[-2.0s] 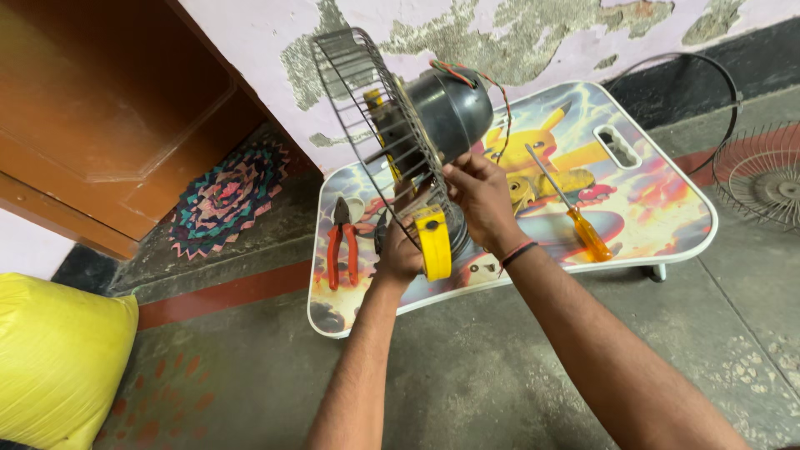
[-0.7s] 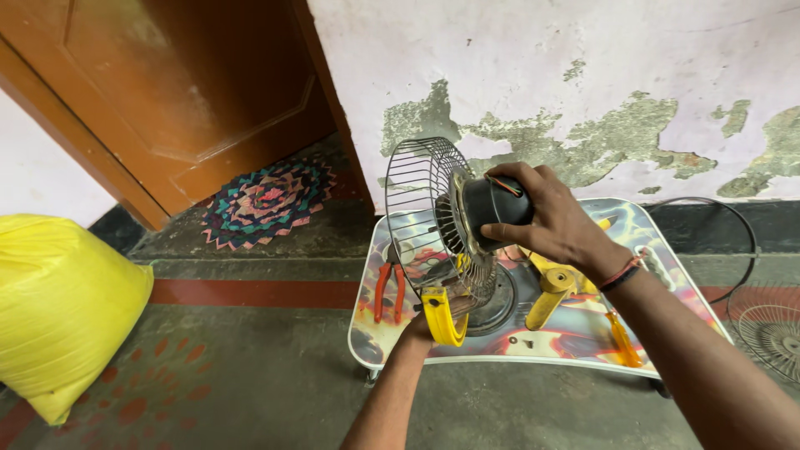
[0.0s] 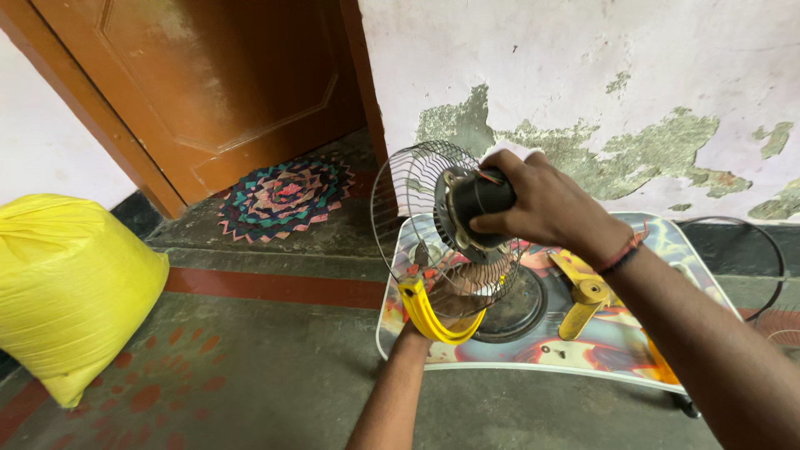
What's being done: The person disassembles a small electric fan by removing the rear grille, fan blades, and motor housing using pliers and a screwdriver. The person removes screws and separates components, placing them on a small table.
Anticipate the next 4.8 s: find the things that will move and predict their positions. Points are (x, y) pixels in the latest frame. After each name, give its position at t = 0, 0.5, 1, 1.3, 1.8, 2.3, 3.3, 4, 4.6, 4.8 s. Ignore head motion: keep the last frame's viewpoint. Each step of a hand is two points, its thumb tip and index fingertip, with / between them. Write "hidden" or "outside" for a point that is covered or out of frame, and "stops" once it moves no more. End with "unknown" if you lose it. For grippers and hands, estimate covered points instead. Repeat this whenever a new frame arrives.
small electric fan with black motor and wire grille: (462, 229) (513, 245) (494, 242) (498, 244) (503, 242) (505, 244) stops
left hand: (460, 282)/(464, 259) (513, 310)/(522, 281) (481, 291)/(506, 280) (513, 319)/(529, 291) (530, 326)/(532, 288) (527, 324)/(529, 287) (532, 364)/(506, 311) (444, 303)/(444, 288) (452, 301)/(384, 246) (482, 260)/(432, 199)
right hand: (477, 227)/(486, 169) (535, 260)/(563, 197) (525, 248)/(542, 183) (528, 253)/(543, 183) (566, 265)/(561, 264) (564, 262)/(568, 269) (583, 269)/(563, 261) (547, 325)/(555, 311) (562, 301)/(570, 294) (559, 299)/(566, 293)

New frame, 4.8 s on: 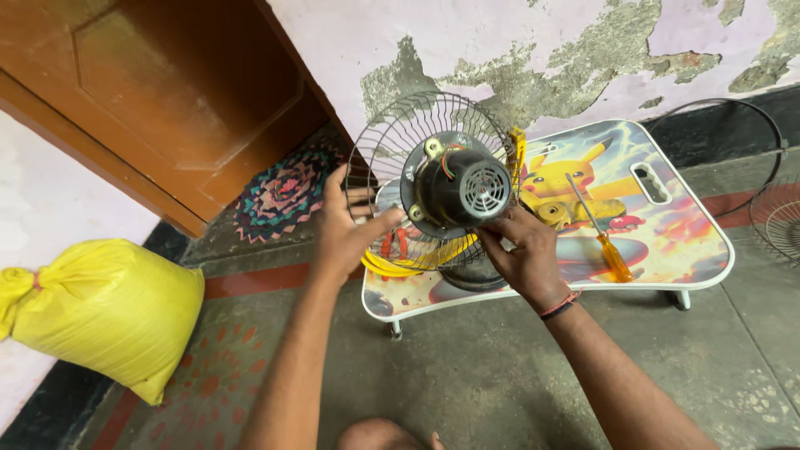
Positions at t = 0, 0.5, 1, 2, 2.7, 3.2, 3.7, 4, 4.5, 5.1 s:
small electric fan with black motor and wire grille: (448, 188) (448, 194) (446, 193) (464, 195) (464, 195) (464, 195) (477, 192) (475, 197) stops
red-handled pliers: (395, 239) (395, 239) (395, 239) (396, 235) (370, 295) (535, 337) (564, 304) (515, 282) stops
left hand: (396, 211)/(346, 167) (401, 221)/(354, 173) (397, 222)/(352, 172) (372, 236)/(377, 230) (371, 329)/(376, 308) (350, 388)/(328, 337) (397, 224)/(417, 207) (398, 238)/(416, 216) (396, 241)/(414, 217) (397, 245)/(416, 223)
right hand: (480, 230)/(485, 223) (480, 236)/(490, 234) (476, 236)/(482, 243) (557, 325)/(554, 328) (486, 382)/(479, 361) (476, 378)/(467, 353) (623, 394)/(562, 343) (540, 341)/(500, 318) (541, 325)/(515, 314) (532, 330)/(533, 338)

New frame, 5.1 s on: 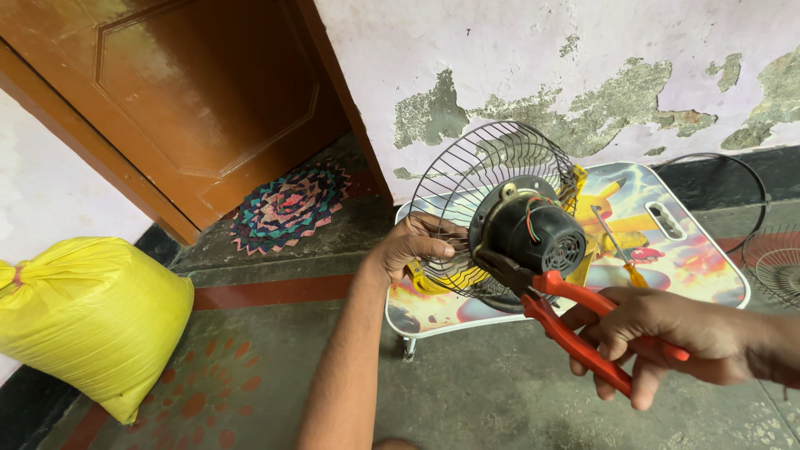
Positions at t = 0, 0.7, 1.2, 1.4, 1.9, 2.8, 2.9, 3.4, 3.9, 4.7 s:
small electric fan with black motor and wire grille: (506, 222) (503, 223) (507, 223) (508, 225) (509, 220) (490, 215) (487, 213) (483, 193) stops
red-handled pliers: (559, 300) (537, 314) (564, 301) (565, 304) (563, 308) (530, 325) (534, 312) (537, 249) (524, 263) (519, 259)
left hand: (447, 256)/(463, 237) (445, 246)/(464, 229) (448, 252)/(464, 233) (449, 254)/(465, 235) (450, 257)/(466, 235) (443, 239)/(455, 220) (444, 238)/(456, 216) (471, 218)/(474, 202) (477, 224)/(479, 204) (483, 215)/(485, 197)
right hand: (591, 338)/(581, 349) (598, 363)/(517, 323) (617, 339)/(553, 330) (597, 336)/(562, 336) (611, 349)/(553, 335) (536, 383)/(521, 327) (542, 366)/(540, 310) (565, 286)/(568, 233) (535, 294)/(546, 268) (525, 301)/(533, 263)

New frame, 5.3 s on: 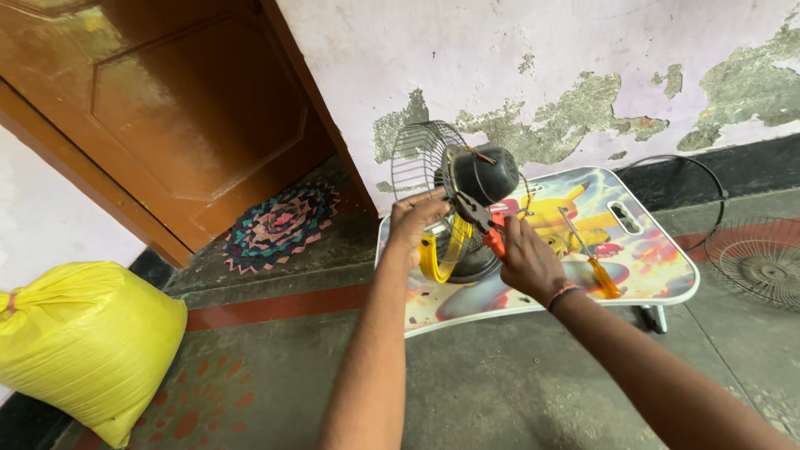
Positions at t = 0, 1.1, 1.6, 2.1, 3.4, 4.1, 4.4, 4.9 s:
red-handled pliers: (491, 229) (478, 257) (497, 235) (487, 248) (496, 243) (492, 239) (484, 250) (493, 241)
right hand: (506, 249)/(499, 230) (483, 296)/(496, 274) (506, 251)/(511, 227) (497, 282)/(502, 251) (501, 269)/(511, 246) (503, 264)/(507, 224) (482, 281)/(500, 258) (504, 268)/(507, 236)

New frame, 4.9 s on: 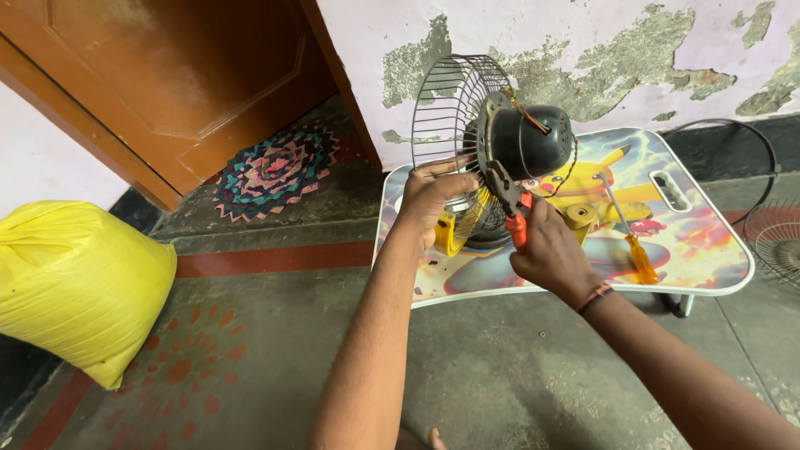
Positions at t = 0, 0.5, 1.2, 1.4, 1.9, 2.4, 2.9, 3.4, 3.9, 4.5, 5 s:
red-handled pliers: (516, 214) (503, 225) (521, 218) (518, 224) (524, 231) (505, 230) (526, 216) (515, 223) (510, 245) (519, 219) (507, 258)
left hand: (469, 182)/(477, 164) (475, 179)/(476, 161) (463, 188)/(470, 167) (464, 189)/(469, 168) (472, 187)/(475, 172) (478, 178)/(481, 161) (473, 179)/(478, 164) (467, 193)/(472, 174) (479, 191)/(479, 167) (470, 205)/(475, 183) (480, 204)/(482, 184)
right hand: (525, 247)/(533, 210) (494, 271)/(516, 237) (530, 234)/(537, 200) (526, 251)/(538, 224) (528, 258)/(538, 223) (501, 268)/(516, 240) (533, 240)/(539, 209) (519, 244)/(530, 218) (506, 284)/(523, 254) (524, 229)/(530, 200) (490, 305)/(495, 271)

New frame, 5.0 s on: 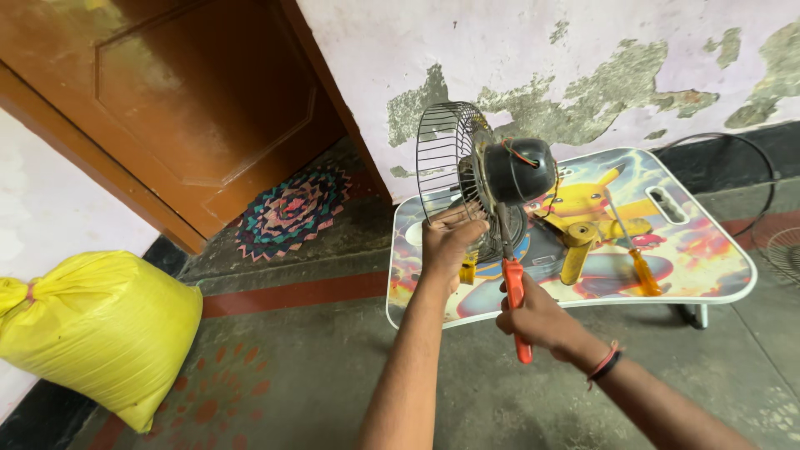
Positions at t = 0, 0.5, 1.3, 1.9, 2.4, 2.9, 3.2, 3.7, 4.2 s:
small electric fan with black motor and wire grille: (485, 183) (486, 189) (477, 184) (485, 183) (470, 170) (473, 168) (477, 175) (472, 181) (472, 187)
red-handled pliers: (512, 275) (530, 250) (509, 256) (537, 272) (600, 239) (512, 211) (521, 218) (515, 224) (528, 233)
left hand: (482, 227)/(482, 209) (472, 230)/(474, 208) (467, 227)/(469, 204) (460, 225)/(460, 194) (427, 198)/(414, 149) (435, 156)/(423, 139) (466, 155)/(462, 134) (449, 173)/(467, 148) (441, 189)/(464, 168)
right hand: (501, 319)/(502, 288) (542, 272)/(542, 231) (514, 277)/(522, 253) (532, 317)/(527, 274) (611, 280)/(561, 253) (534, 227)/(480, 217) (541, 230)/(495, 221) (553, 247)/(490, 237) (567, 247)/(507, 240)

